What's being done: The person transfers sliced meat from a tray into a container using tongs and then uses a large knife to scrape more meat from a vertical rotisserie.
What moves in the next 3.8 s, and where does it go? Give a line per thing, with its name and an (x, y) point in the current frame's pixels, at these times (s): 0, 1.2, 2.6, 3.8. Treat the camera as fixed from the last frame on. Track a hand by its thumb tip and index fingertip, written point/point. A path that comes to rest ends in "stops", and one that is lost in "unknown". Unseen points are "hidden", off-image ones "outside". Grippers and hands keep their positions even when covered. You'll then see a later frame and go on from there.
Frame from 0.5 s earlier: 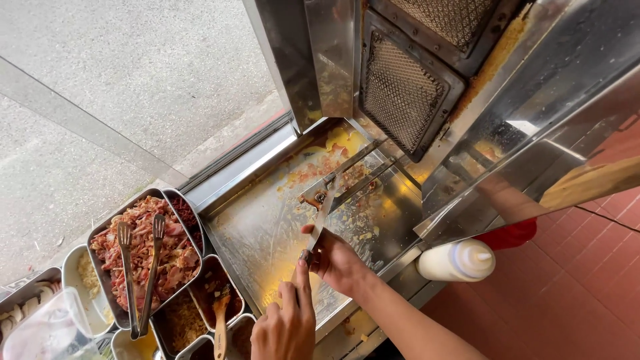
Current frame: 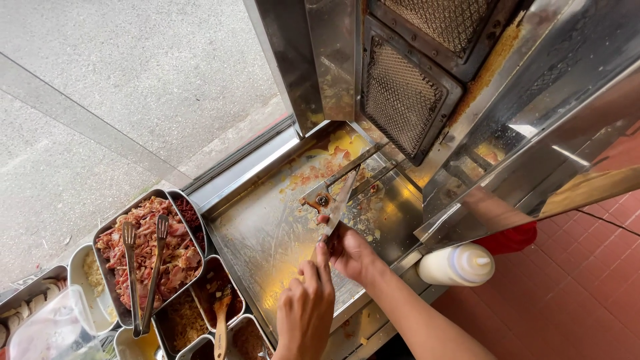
large metal knife: (338, 208) (270, 223) hidden (261, 270)
left hand: (309, 278)/(317, 244) (269, 277)/(254, 248) (339, 186)/(341, 199) (290, 332)/(261, 300)
right hand: (326, 223)/(321, 219) (280, 252)/(272, 266) (336, 256)/(330, 271) (290, 309)/(286, 328)

